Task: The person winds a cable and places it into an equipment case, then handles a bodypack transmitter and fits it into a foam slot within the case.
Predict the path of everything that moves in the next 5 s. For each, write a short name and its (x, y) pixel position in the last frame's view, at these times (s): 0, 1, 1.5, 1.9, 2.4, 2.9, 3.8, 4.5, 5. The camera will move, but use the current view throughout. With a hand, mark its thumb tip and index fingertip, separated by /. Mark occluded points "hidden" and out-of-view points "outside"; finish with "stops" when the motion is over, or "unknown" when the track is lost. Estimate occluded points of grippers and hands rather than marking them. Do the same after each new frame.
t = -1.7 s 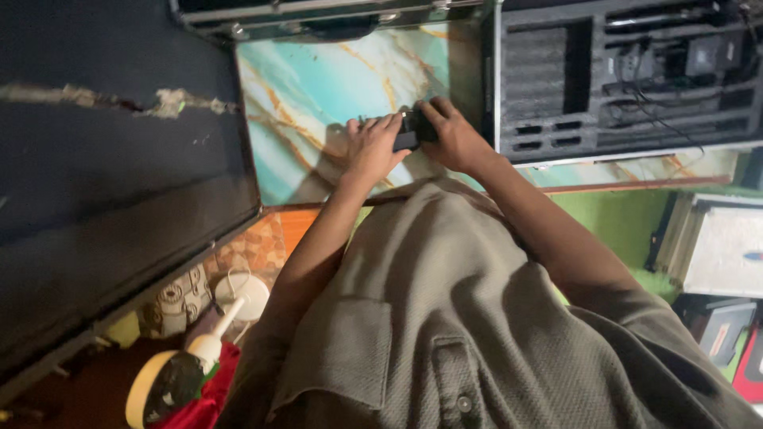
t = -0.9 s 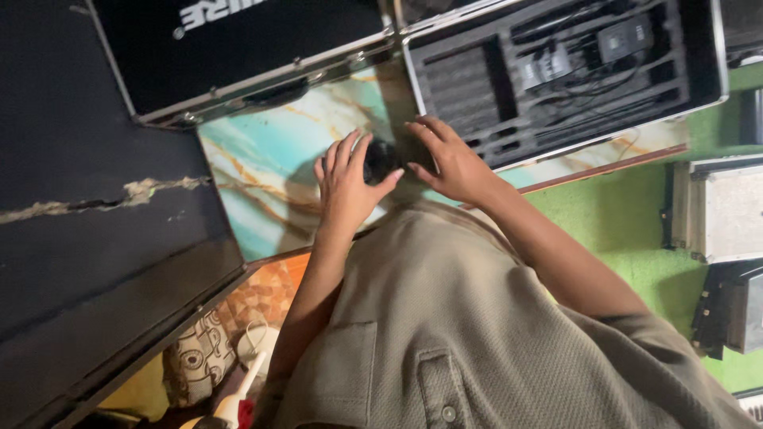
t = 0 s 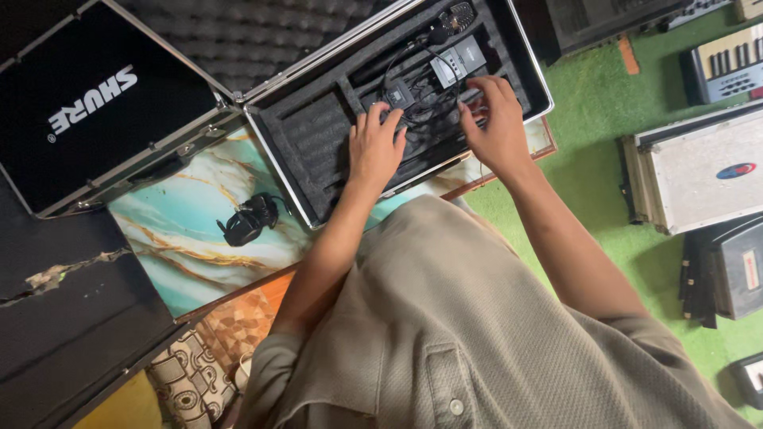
black headset microphone with cable: (427, 89) (385, 94) (350, 108) (352, 110) (354, 114) (357, 126) (306, 105) (307, 129) (309, 130)
left hand: (404, 132)/(399, 112) (342, 112)/(356, 94) (291, 123)/(303, 95) (289, 121)/(312, 101) (291, 129)/(318, 124) (291, 135)/(319, 130) (257, 137)/(279, 138) (276, 137)/(299, 145) (250, 136)/(272, 141)
right hand: (462, 106)/(467, 82) (421, 105)/(422, 99) (399, 129)/(397, 140) (403, 130)/(401, 137) (394, 127)/(414, 125) (402, 94)/(398, 93) (393, 160)/(373, 157) (411, 135)/(405, 136) (359, 185)/(349, 179)

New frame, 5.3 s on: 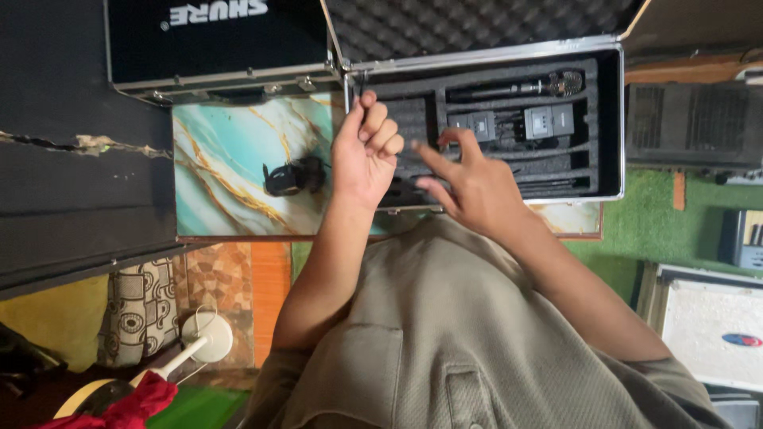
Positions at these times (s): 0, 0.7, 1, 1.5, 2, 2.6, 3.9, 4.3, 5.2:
black headset microphone with cable: (399, 119) (426, 170) (425, 165) (432, 146) (410, 131) (400, 132) (429, 153) stops
left hand: (358, 100)/(367, 106) (404, 119)/(384, 104) (418, 114)/(418, 136) (432, 115)/(421, 109) (397, 83)/(383, 107) (349, 69)/(331, 97) (419, 154)/(426, 121) (413, 140)/(425, 130) (419, 126)/(428, 147)
right hand: (424, 185)/(421, 151) (460, 144)/(460, 144) (462, 137)/(454, 138) (458, 115)/(443, 117) (450, 122)/(439, 97) (442, 187)/(434, 176) (437, 144)/(443, 140) (448, 150)/(450, 131) (450, 134)/(445, 148)

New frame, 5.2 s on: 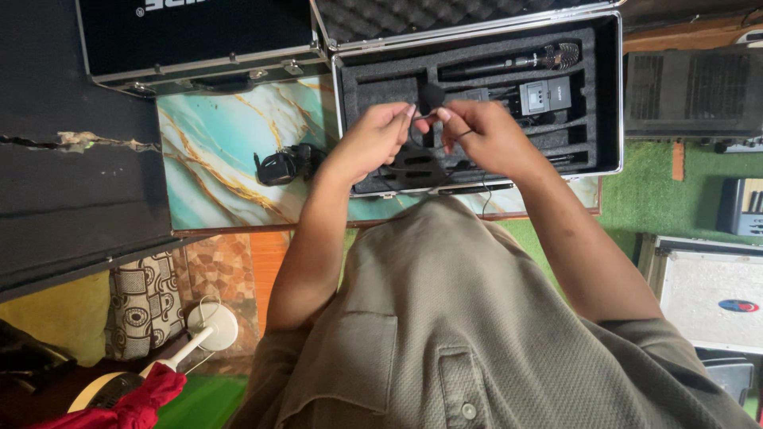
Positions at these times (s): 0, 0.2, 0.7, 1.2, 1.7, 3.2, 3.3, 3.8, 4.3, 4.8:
black headset microphone with cable: (420, 137) (422, 133) (422, 128) (415, 131) (425, 130) (393, 193) (388, 199) (377, 105) (374, 130) (397, 186)
left hand: (410, 108)/(421, 130) (406, 97)/(420, 120) (389, 95)/(381, 123) (371, 91)/(353, 120) (379, 88)/(364, 119) (392, 151)/(375, 170) (389, 156)/(355, 169) (339, 57)/(324, 92) (377, 94)/(359, 126) (375, 120)/(349, 150)
right hand: (442, 116)/(439, 131) (460, 90)/(449, 107) (448, 150)/(463, 121) (500, 95)/(494, 116) (514, 61)/(457, 90) (470, 120)/(465, 108) (455, 109)/(449, 99) (408, 174)/(392, 164) (439, 199)/(426, 184) (427, 110)/(418, 107)

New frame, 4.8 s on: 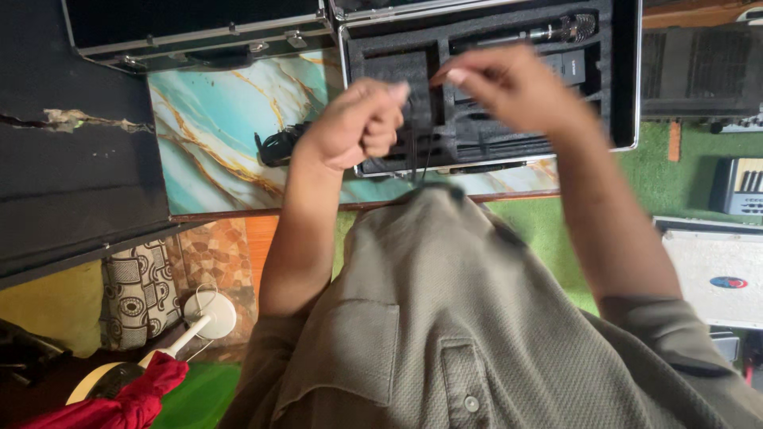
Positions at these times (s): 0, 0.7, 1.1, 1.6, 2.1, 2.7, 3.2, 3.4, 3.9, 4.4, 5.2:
black headset microphone with cable: (417, 161) (419, 120) (418, 160) (411, 126) (407, 90) (394, 77) (396, 85) (398, 84) (400, 87) (401, 89) (408, 85)
left hand: (397, 89)/(368, 122) (402, 74)/(393, 103) (421, 107)/(402, 132) (412, 64)/(408, 94) (389, 101)/(373, 59) (412, 137)/(400, 118) (399, 129)/(389, 125) (396, 131)/(386, 128) (411, 125)/(404, 121) (407, 131)/(386, 60) (405, 109)/(388, 66)
right hand: (450, 79)/(439, 76) (451, 161)/(455, 164) (419, 141)/(412, 125) (424, 107)/(419, 93) (428, 65)/(426, 63) (415, 61)/(421, 60) (416, 73)/(419, 47) (432, 82)/(429, 62) (435, 124)/(440, 117) (421, 96)/(412, 60) (431, 91)/(434, 89)

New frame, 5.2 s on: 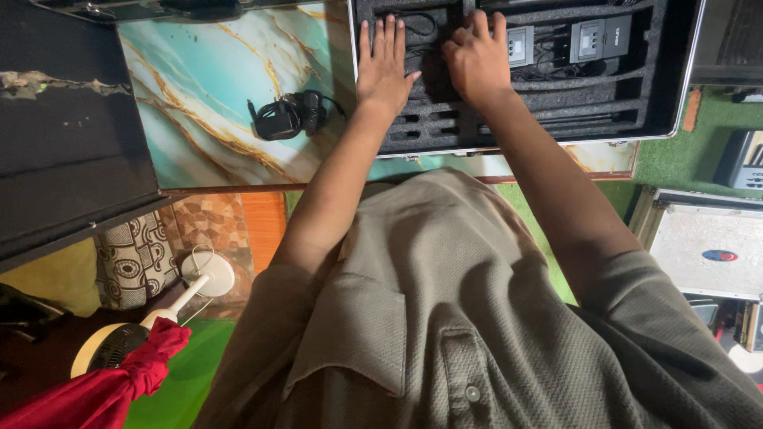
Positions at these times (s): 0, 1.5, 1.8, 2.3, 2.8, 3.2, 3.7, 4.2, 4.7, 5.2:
left hand: (418, 73)/(400, 21) (418, 68)/(411, 23) (405, 59)/(410, 29) (386, 51)/(386, 10) (397, 73)/(387, 23) (402, 106)/(388, 34) (398, 110)/(387, 36) (399, 106)/(391, 35) (403, 108)/(391, 32) (414, 105)/(390, 50)
right hand: (449, 56)/(453, 53) (427, 102)/(435, 79) (455, 100)/(453, 85) (443, 85)/(443, 43) (426, 79)/(434, 29) (425, 104)/(432, 28) (435, 104)/(433, 31) (443, 100)/(436, 29) (438, 104)/(436, 32) (440, 110)/(452, 43)

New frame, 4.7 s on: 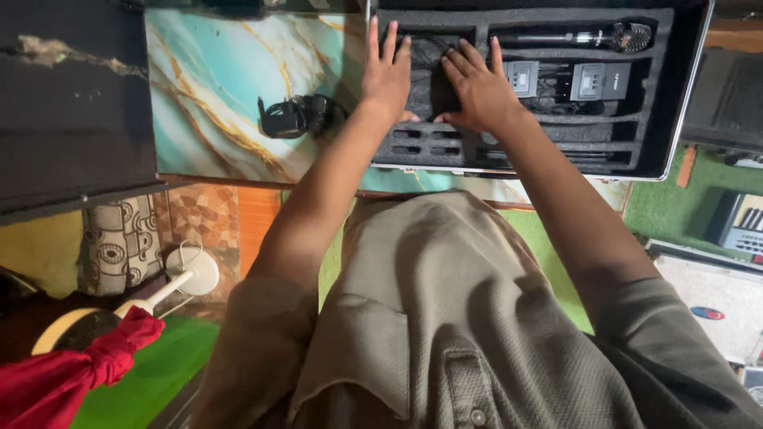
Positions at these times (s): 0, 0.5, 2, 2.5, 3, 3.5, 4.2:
black power adapter with coiled cord: (283, 118) (283, 118) (283, 118) (284, 120) (276, 122) (265, 125) (384, 131)
left hand: (406, 123)/(403, 51) (416, 117)/(398, 62) (249, 128)/(236, 111) (278, 120)/(272, 114) (278, 131)/(272, 116) (257, 136)/(251, 110) (371, 142)/(365, 110)
right hand: (440, 123)/(446, 56) (441, 126)/(458, 64) (285, 142)/(301, 115) (284, 137)/(304, 108) (285, 139)/(295, 115) (277, 142)/(283, 117) (403, 148)/(410, 119)

